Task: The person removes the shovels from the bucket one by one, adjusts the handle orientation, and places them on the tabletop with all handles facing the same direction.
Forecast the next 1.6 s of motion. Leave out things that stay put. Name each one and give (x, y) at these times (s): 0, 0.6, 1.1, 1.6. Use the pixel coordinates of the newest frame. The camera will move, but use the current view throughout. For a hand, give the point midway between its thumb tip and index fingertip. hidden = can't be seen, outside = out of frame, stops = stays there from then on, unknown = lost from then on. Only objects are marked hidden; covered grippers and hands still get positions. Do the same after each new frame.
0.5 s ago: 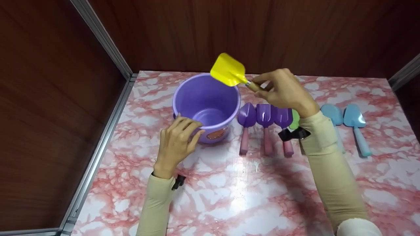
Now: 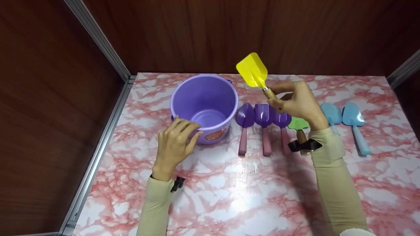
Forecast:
yellow shovel with wooden handle: (257, 77) (292, 89) (323, 95) (349, 103)
right hand: (270, 94) (302, 103) (331, 108) (354, 113)

